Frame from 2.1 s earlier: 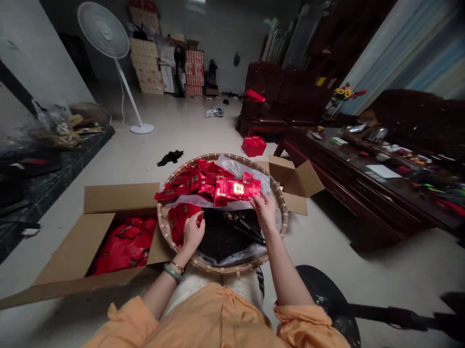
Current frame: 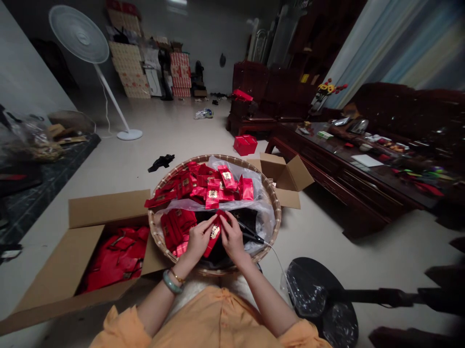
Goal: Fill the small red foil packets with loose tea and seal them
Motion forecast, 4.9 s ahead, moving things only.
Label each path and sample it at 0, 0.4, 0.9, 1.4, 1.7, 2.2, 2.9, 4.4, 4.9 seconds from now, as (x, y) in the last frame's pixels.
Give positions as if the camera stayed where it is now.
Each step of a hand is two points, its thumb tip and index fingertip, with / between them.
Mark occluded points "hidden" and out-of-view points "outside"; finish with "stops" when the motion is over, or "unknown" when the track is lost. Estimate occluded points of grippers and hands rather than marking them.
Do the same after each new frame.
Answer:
left hand: (212, 225)/(216, 215) (213, 227)/(218, 217) (212, 226)/(218, 220) (213, 225)/(216, 226) (213, 228)/(216, 227) (213, 231)/(214, 223) (210, 236)/(219, 222) (214, 244)/(219, 227) (213, 236)/(217, 221)
right hand: (224, 227)/(220, 214) (225, 227)/(225, 211) (225, 228)/(224, 213) (227, 227)/(225, 215) (222, 228)/(219, 225) (227, 223)/(226, 223) (228, 222)/(220, 230) (223, 218)/(211, 230) (226, 213)/(213, 225)

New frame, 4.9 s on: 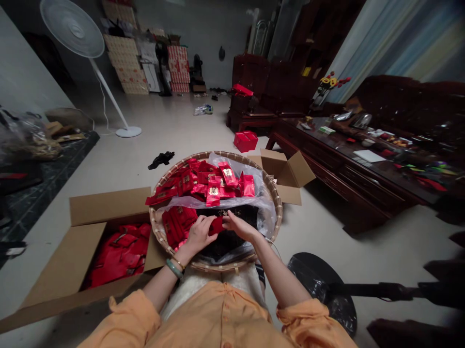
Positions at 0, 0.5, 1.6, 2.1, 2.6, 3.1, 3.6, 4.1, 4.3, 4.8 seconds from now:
handful of dark loose tea leaves: hidden hidden hidden (235, 227) (242, 218) (233, 215) (228, 219) hidden hidden hidden
right hand: (227, 210)/(214, 222) (229, 231)/(228, 228) (220, 238)/(221, 226) (236, 220)/(232, 219) (251, 209)/(243, 211) (246, 204)/(232, 204) (237, 211)/(223, 211) (236, 211)/(231, 207) (222, 240)/(224, 223) (233, 220)/(230, 216)

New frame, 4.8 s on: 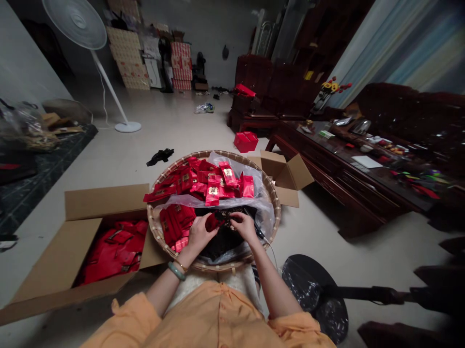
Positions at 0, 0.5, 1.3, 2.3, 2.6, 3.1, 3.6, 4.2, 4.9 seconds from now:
red foil packet with gold label: (211, 223) (212, 224) (213, 223) (213, 226) (212, 225) (215, 224) (217, 222) (216, 235) (219, 236)
left hand: (216, 226)/(212, 214) (215, 227)/(212, 214) (216, 226)/(213, 212) (216, 229)/(212, 216) (216, 228)/(212, 214) (219, 225)/(213, 212) (218, 235)/(217, 225) (223, 226)/(225, 225) (224, 226)/(224, 225)
right hand: (232, 220)/(228, 216) (228, 216)/(224, 208) (221, 220)/(210, 214) (221, 220)/(215, 214) (219, 223)/(214, 219) (218, 219)/(213, 219) (226, 212)/(224, 213) (224, 221)/(229, 229) (224, 225)/(234, 230)

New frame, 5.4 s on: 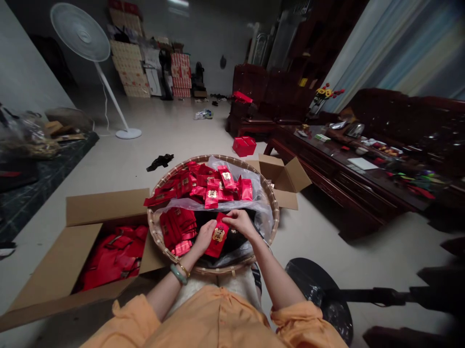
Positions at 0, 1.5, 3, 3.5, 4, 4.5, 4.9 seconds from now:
black corded handheld heat sealer: (250, 226) (250, 226) (245, 222) (230, 224) stops
left hand: (217, 221)/(220, 227) (225, 238)/(219, 235) (220, 229)/(219, 227) (224, 234)/(224, 232) (211, 220)/(223, 233) stops
right hand: (222, 219)/(225, 221) (216, 227)/(215, 226) (244, 226)/(247, 215) (226, 228)/(223, 222) stops

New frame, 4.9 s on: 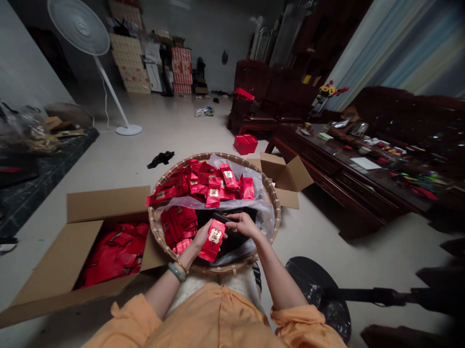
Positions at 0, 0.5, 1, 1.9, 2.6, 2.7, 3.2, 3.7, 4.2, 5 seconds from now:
red foil packet with gold label: (214, 239) (213, 239) (215, 239) (215, 239) (217, 247) (217, 248) (226, 193) stops
red foil packet with gold label: hidden hidden hidden hidden hidden hidden hidden hidden (187, 220) (205, 229)
black corded handheld heat sealer: (231, 222) (231, 222) (233, 221) (242, 227) (248, 235) stops
left hand: (213, 219)/(224, 233) (213, 220)/(224, 232) (214, 221)/(226, 234) (217, 220)/(222, 224) (218, 224)/(218, 231) (217, 223)/(219, 229) (186, 220)/(187, 210) (185, 222)/(187, 214) (186, 222)/(186, 221) (210, 225)/(211, 222)
right hand: (226, 225)/(223, 220) (226, 225)/(223, 221) (231, 223)/(228, 221) (237, 223)/(237, 222) (223, 226)/(224, 231) (223, 225)/(226, 230) (240, 205)/(242, 200) (232, 216)/(231, 214) (232, 220)/(231, 218) (208, 235)/(208, 224)

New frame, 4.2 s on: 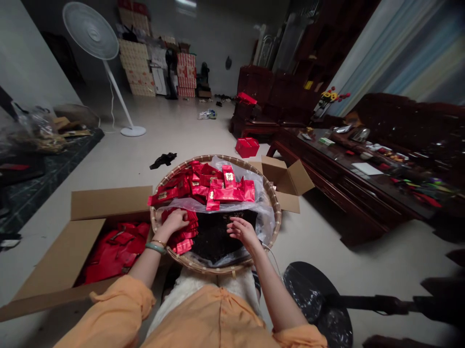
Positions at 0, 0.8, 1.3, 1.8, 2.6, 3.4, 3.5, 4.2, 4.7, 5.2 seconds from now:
red foil packet with gold label: (188, 220) (206, 229) (211, 229) (220, 227) (219, 228) (220, 229) (219, 230) (215, 231) (219, 232) (218, 234)
left hand: (187, 222)/(187, 221) (211, 225)/(212, 222) (213, 227)/(215, 222) (219, 224)/(218, 221) (209, 221)/(209, 221) (208, 226)/(208, 224) (207, 226)/(207, 224) (205, 221)/(207, 222) (211, 228)/(212, 226) (207, 218)/(212, 220)
right hand: (233, 221)/(231, 219) (209, 235)/(209, 225) (220, 230)/(215, 233) (222, 228)/(217, 230) (232, 221)/(228, 230) (237, 220)/(233, 233) (238, 218)/(231, 232) (231, 223)/(222, 229) (233, 225)/(222, 228) (233, 226)/(221, 229)

